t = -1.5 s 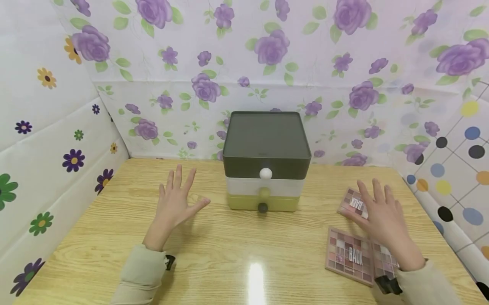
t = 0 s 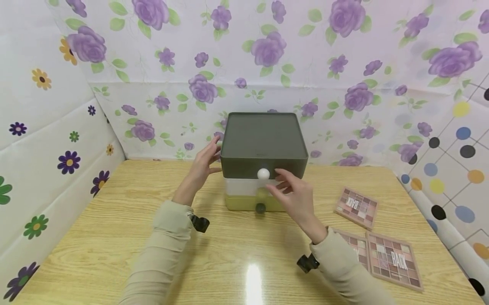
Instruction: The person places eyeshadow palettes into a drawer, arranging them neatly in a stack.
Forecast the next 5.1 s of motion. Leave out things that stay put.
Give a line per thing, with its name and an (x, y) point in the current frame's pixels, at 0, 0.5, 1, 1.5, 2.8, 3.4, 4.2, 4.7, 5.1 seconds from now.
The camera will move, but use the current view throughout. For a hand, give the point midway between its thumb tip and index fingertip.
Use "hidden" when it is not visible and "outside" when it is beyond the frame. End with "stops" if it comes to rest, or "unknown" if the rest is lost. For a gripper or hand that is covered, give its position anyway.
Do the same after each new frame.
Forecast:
dark green drawer with white knob: (264, 169) (263, 169) (264, 171) (264, 179) (267, 196) (267, 202) stops
right hand: (267, 179) (258, 176) (258, 178) (259, 188) (262, 210) (263, 219) (322, 216) (354, 204) (361, 199)

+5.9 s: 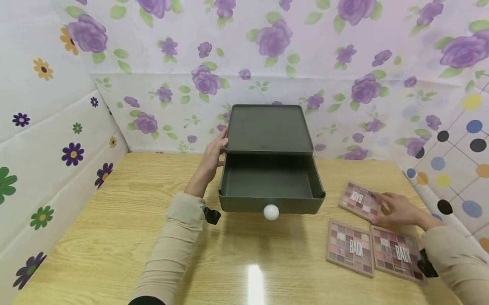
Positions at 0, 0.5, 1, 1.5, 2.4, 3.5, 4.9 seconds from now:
pink eyeshadow palette: (361, 202) (363, 202) (371, 198) (377, 189) (355, 169) (290, 172) (253, 177)
right hand: (367, 205) (367, 206) (377, 201) (385, 194) (365, 178) (302, 175) (260, 175)

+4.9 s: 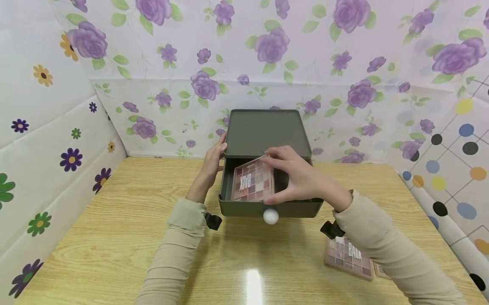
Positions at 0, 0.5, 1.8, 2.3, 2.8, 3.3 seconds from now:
right hand: (260, 179) (255, 181) (340, 190) (353, 212) (357, 235) (354, 245)

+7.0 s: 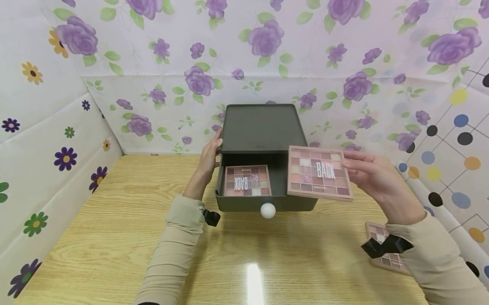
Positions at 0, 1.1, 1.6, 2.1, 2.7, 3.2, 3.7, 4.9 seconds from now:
pink eyeshadow palette: hidden (273, 174) (261, 174) (252, 178) (251, 181) (248, 182) stops

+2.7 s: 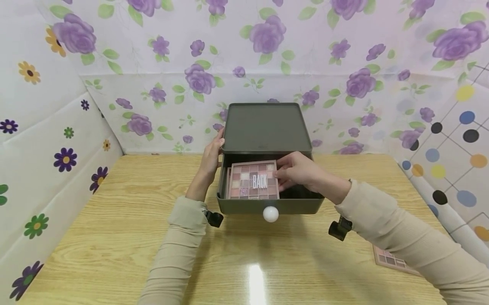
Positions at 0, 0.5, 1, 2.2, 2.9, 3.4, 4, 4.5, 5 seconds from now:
pink eyeshadow palette: (392, 260) (392, 260) (392, 260) (392, 260) (392, 260) (392, 260) (410, 254) (414, 257) (418, 254)
right hand: (268, 172) (265, 174) (266, 181) (364, 183) (400, 216) (407, 232) (404, 240) (405, 242) (407, 225)

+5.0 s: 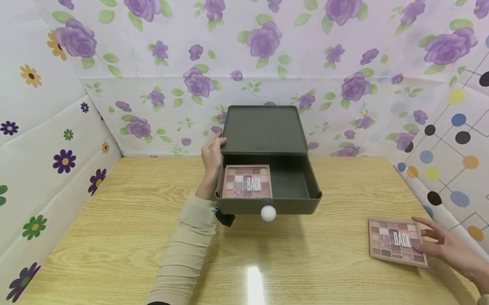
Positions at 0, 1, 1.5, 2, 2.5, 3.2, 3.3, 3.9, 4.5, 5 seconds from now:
pink eyeshadow palette: (397, 241) (384, 202) (381, 190) (362, 177) (328, 169) (290, 168) (287, 167) (265, 172) (254, 176) (249, 179)
left hand: (221, 136) (223, 139) (223, 140) (223, 138) (222, 135) (222, 142) (221, 144) (222, 146) (220, 137) (220, 136)
right hand: (402, 225) (396, 192) (392, 178) (374, 165) (342, 155) (303, 151) (300, 151) (278, 156) (268, 164) (266, 171)

